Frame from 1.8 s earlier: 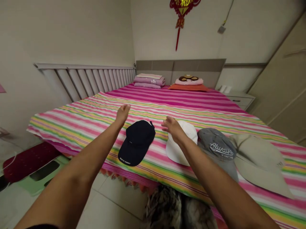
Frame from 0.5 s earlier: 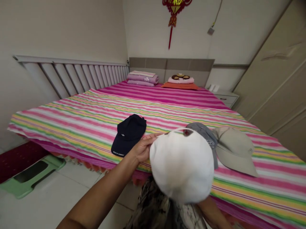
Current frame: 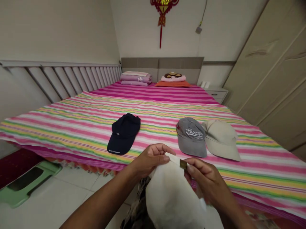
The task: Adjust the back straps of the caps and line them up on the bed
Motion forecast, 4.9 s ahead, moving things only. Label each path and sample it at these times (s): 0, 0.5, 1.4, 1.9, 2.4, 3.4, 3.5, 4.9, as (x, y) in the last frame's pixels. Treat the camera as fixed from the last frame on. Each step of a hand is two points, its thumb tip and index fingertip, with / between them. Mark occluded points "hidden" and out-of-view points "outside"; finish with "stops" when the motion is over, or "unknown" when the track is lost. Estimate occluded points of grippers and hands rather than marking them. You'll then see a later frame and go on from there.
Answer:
white CK baseball cap: (175, 198) (170, 204) (151, 194) (122, 140) (122, 128) stops
gray Always baseball cap: (192, 135) (192, 135) (192, 135) (192, 135) (192, 135) (189, 135) (189, 137) (181, 217)
left hand: (170, 159)/(173, 153) (176, 169)/(170, 171) (147, 151)/(141, 157) (114, 113)/(117, 113) (123, 112)/(122, 113) (129, 183)/(132, 181) (138, 180)/(140, 181) (185, 181)/(184, 182)
right hand: (189, 164)/(184, 167) (179, 165)/(180, 175) (173, 148)/(176, 155) (151, 112)/(151, 114) (139, 119)/(140, 119) (194, 129)/(200, 129) (195, 129)/(195, 129) (194, 182)/(179, 169)

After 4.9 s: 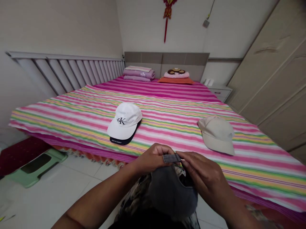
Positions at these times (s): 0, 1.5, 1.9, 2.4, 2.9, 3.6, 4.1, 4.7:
gray Always baseball cap: (172, 190) (157, 190) (158, 189) (148, 177) (122, 130) (123, 125) stops
beige baseball cap: (218, 134) (218, 134) (218, 134) (218, 134) (218, 134) (218, 134) (216, 133) (177, 136)
left hand: (178, 163)/(177, 165) (162, 159)/(166, 163) (162, 161)/(164, 164) (141, 146)/(143, 148) (111, 103)/(113, 103) unknown
right hand: (185, 164)/(173, 153) (173, 163)/(167, 154) (176, 150)/(178, 157) (164, 140)/(167, 148) (152, 105)/(150, 110) (159, 113)/(160, 113) (221, 147)/(222, 144) (191, 153)/(188, 149)

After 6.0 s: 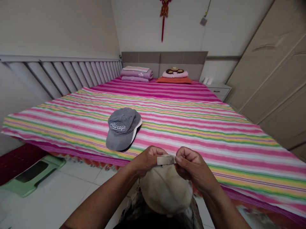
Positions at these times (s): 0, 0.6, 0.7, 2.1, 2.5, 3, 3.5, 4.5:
beige baseball cap: (166, 188) (151, 180) (143, 180) (123, 125) (123, 124) (128, 123) stops
left hand: (173, 162)/(170, 163) (143, 141)/(142, 146) (137, 139)/(137, 143) (107, 109)/(115, 114) (113, 127)/(119, 123) (120, 125)/(124, 123) (119, 126)/(122, 126) (144, 143)/(145, 159)
right hand: (176, 156)/(180, 162) (177, 140)/(171, 143) (162, 149)/(160, 156) (143, 120)/(142, 124) (131, 125)/(133, 126) (139, 125)/(140, 126) (138, 130)/(140, 130) (185, 148)/(181, 158)

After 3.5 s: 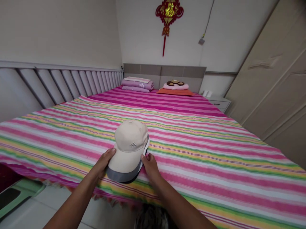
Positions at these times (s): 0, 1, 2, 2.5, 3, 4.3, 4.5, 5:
beige baseball cap: (129, 144) (130, 147) (130, 147) (129, 144) (135, 135) outside outside hidden
left hand: (117, 149)/(121, 148) (155, 191)/(156, 219) (130, 177)/(132, 177) (119, 162)/(118, 165) (135, 173)/(130, 161) outside/(156, 221) outside outside
right hand: (142, 155)/(144, 153) (221, 205)/(215, 221) outside outside outside outside outside outside

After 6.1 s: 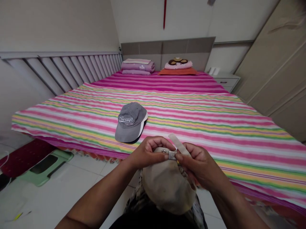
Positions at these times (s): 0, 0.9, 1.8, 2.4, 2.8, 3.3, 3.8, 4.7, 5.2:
beige baseball cap: (167, 183) (160, 177) (160, 179) (160, 181) (161, 181) (161, 178) (165, 179) (172, 187) (174, 189)
left hand: (170, 157)/(173, 150) (163, 145)/(165, 139) (165, 150)/(168, 142) (169, 155)/(170, 144) (167, 152)/(168, 144) (165, 152)/(166, 143) (165, 157)/(166, 146) (170, 158)/(174, 149) (179, 155)/(175, 157)
right hand: (176, 153)/(178, 157) (183, 149)/(185, 156) (177, 150)/(182, 157) (172, 149)/(179, 156) (173, 147)/(173, 151) (174, 144)/(172, 152) (173, 148)/(176, 156) (179, 154)/(181, 155) (182, 156)/(185, 158)

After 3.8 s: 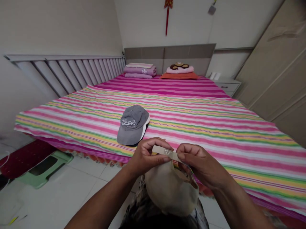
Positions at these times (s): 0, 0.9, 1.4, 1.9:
beige baseball cap: (170, 184) (178, 193) (180, 195) (180, 187)
left hand: (170, 161)/(170, 149) (175, 162)/(178, 153) (184, 159)/(179, 161) (179, 150)/(175, 154)
right hand: (177, 152)/(180, 160) (184, 159)/(186, 160) (186, 161)/(190, 163) (208, 173)/(201, 176)

